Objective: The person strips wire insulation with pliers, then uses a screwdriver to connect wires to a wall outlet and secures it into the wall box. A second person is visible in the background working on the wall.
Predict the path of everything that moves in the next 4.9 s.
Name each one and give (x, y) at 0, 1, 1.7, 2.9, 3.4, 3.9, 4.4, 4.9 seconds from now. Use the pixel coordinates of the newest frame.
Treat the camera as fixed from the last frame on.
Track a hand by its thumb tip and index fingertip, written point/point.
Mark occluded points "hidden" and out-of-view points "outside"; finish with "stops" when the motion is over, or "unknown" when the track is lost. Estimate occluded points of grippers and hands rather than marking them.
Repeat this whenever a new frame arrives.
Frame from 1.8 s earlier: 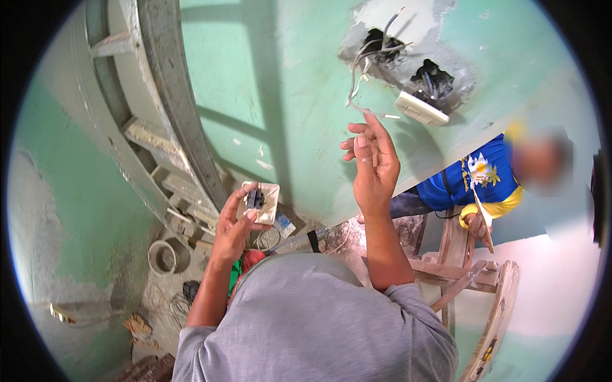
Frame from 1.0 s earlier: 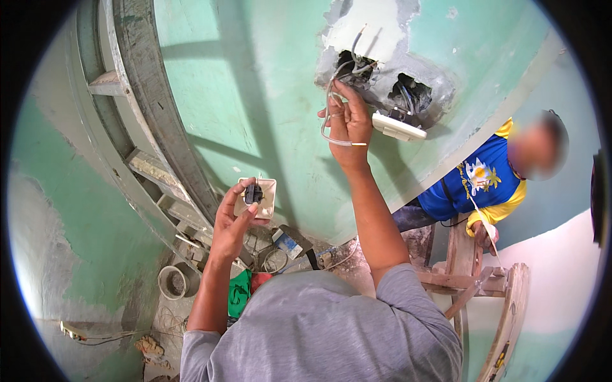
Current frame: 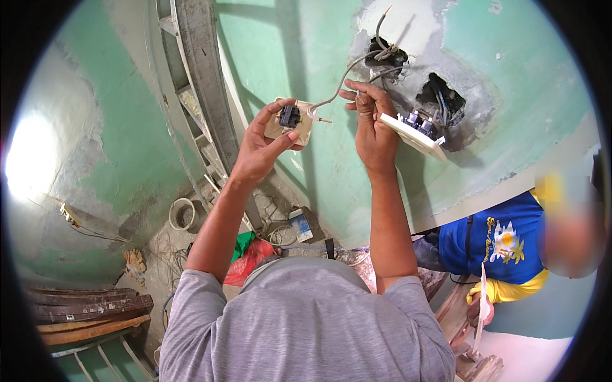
cream square wall outlet with black terminal block: (290, 121) (309, 106) (298, 111) (304, 127) (301, 130) (296, 133) (279, 145) (270, 153)
left hand: (297, 132)/(292, 99) (316, 117)/(316, 91) (302, 120)/(306, 95) (278, 152)/(277, 111) (276, 130)/(281, 130) (279, 140)/(287, 129) (280, 168)/(282, 122) (263, 178)/(280, 125)
right hand: (362, 93)/(352, 85) (366, 96)/(366, 98) (373, 98)/(378, 96) (306, 136)/(319, 114) (313, 134)/(311, 130) (311, 139)/(313, 127) (282, 171)/(297, 132) (279, 187)/(286, 142)

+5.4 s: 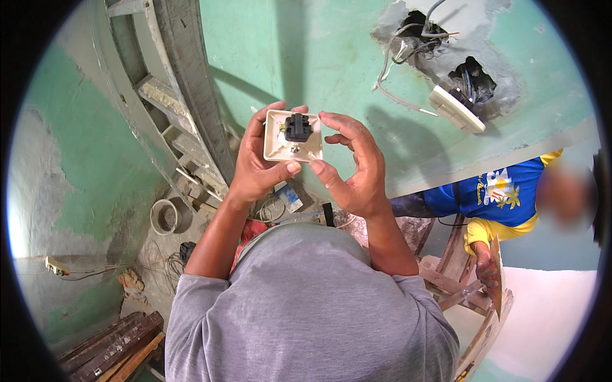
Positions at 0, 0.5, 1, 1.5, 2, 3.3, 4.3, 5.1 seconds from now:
cream square wall outlet with black terminal block: (294, 136) (302, 117) (306, 90) (316, 85) (306, 98) (291, 100) (290, 100) (320, 45)
bunch of grey and black electrical wires: (399, 53) (404, 48) (403, 47) (402, 47) (404, 46) (404, 42) (392, 46) (397, 41)
left hand: (302, 166)/(285, 102) (316, 145)/(289, 86) (321, 117)/(291, 60) (327, 111)/(303, 51) (317, 126)/(294, 63) (297, 127)/(280, 67) (297, 129)/(282, 68) (324, 62)/(312, 18)
right hand: (317, 161)/(328, 118) (405, 73)/(383, 64) (389, 62)/(382, 63) (380, 71)/(381, 66) (385, 71)/(379, 69) (483, 68)/(481, 58) (428, 50)/(405, 30) (423, 13)/(420, 8)

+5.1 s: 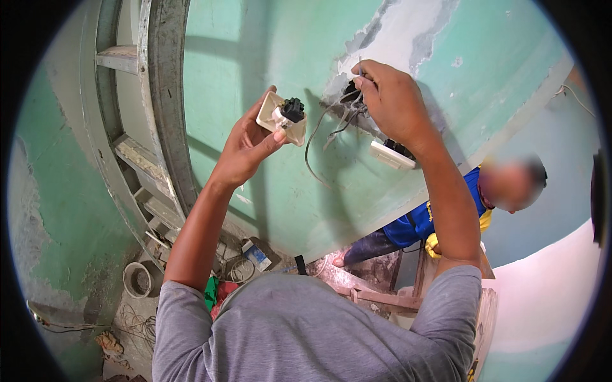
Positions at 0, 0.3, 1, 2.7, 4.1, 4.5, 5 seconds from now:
cream square wall outlet with black terminal block: (283, 117) (287, 106) (291, 102) (304, 113) (304, 102) (308, 104) (309, 107)
bunch of grey and black electrical wires: (342, 108) (339, 110) (338, 108) (338, 116) (347, 112) (361, 112) (361, 112)
left hand: (288, 134)/(275, 93) (291, 125)/(280, 76) (293, 122)/(286, 75) (309, 132)/(298, 84) (291, 87)/(308, 89) (296, 83)/(316, 98) (299, 79)/(318, 106)
right hand: (362, 80)/(360, 75) (358, 93)/(339, 82) (347, 93)/(340, 89) (348, 103)/(340, 102) (363, 115)/(353, 105) (408, 132)/(399, 115) (404, 119)/(394, 108)

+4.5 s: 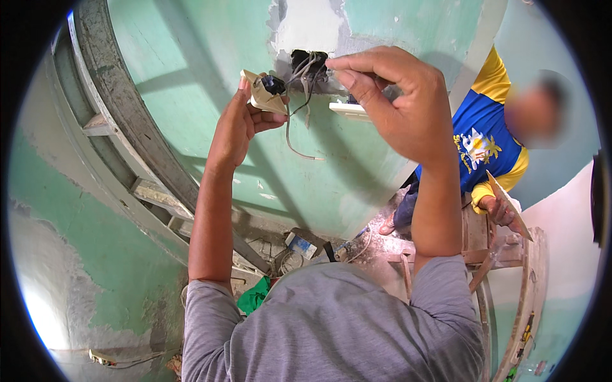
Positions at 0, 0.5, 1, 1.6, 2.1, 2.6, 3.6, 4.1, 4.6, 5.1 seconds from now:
cream square wall outlet with black terminal block: (265, 92) (266, 94) (240, 91) (244, 84) (262, 92) (268, 93) stops
yellow and black screwdriver: (527, 330) (527, 330) (527, 330) (527, 330) (535, 323) (443, 235) (332, 141) (330, 132) (322, 137) (327, 135)
left hand: (242, 79)/(274, 83) (241, 75)/(278, 89) (222, 77)/(249, 81) (227, 65)/(256, 71) (237, 69)/(273, 85) (245, 68)/(280, 87) (252, 74)/(278, 88) (256, 74)/(266, 76) (259, 81)/(266, 71) (261, 87)/(265, 68)
right hand: (351, 77)/(335, 65) (348, 66)/(335, 59) (345, 181)/(342, 176) (521, 287)/(526, 284) (533, 328)/(537, 329) (447, 260)/(453, 234) (331, 174)/(340, 147) (328, 165)/(335, 143) (326, 161)/(327, 162) (337, 154)/(328, 159)

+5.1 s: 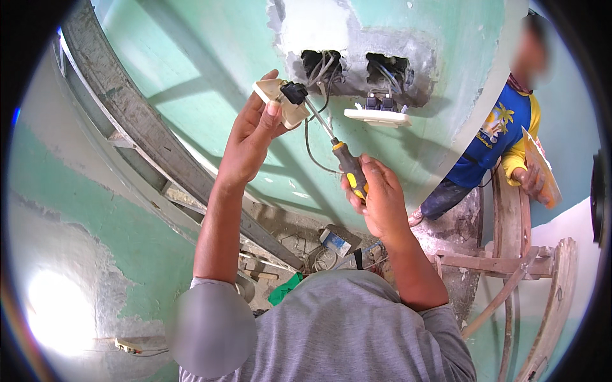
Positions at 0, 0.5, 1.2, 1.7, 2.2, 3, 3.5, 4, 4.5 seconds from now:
yellow and black screwdriver: (339, 149) (337, 146) (341, 145) (345, 142) (344, 139) (344, 135) (341, 139) stops
left hand: (270, 98)/(276, 74) (273, 101)/(275, 75) (278, 98)/(281, 75) (280, 106)/(286, 82) (286, 109)/(291, 82) (294, 114)/(290, 86) stops
right hand: (358, 163)/(350, 168) (351, 164)/(349, 162) (349, 169)/(354, 153) (351, 171)/(355, 146) (353, 166)/(357, 140) (359, 162)/(353, 135) (356, 158)/(349, 136) stops

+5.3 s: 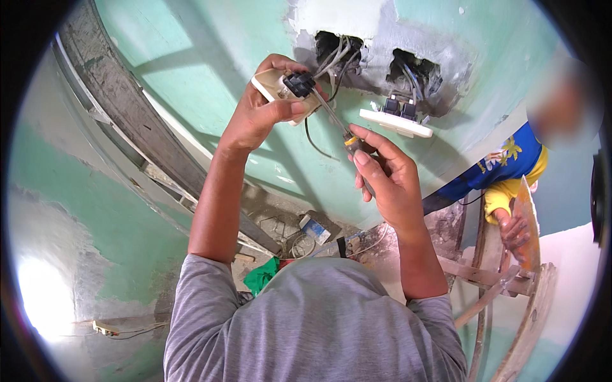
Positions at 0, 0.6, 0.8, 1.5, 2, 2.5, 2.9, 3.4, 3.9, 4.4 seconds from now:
cream square wall outlet with black terminal block: (286, 93) (277, 77) (277, 77) (271, 76) stops
yellow and black screwdriver: (350, 142) (376, 212) (377, 223) (364, 234) (377, 235) (375, 233) (377, 235) (370, 240) (368, 248) (367, 258)
bunch of grey and black electrical wires: (335, 66) (335, 66) (335, 66) (329, 72) (326, 76) (327, 77) (328, 74) (336, 73) (344, 77) (351, 77)
left hand: (298, 104)/(300, 65) (270, 66)/(276, 53) (261, 68)/(273, 60) (330, 80)/(320, 63) (307, 85)/(303, 84) (316, 95)/(314, 95) (317, 100)/(312, 98) (325, 101)/(315, 96) (328, 115)/(322, 107) (332, 118)/(327, 110)
right hand: (358, 157)/(352, 133) (380, 225)/(376, 205) (379, 234)/(376, 216) (371, 245)/(364, 228) (383, 246)/(376, 230) (381, 244)/(374, 229) (383, 246)/(376, 230) (373, 252)/(370, 235) (369, 260)/(370, 242) (367, 270)/(370, 252)

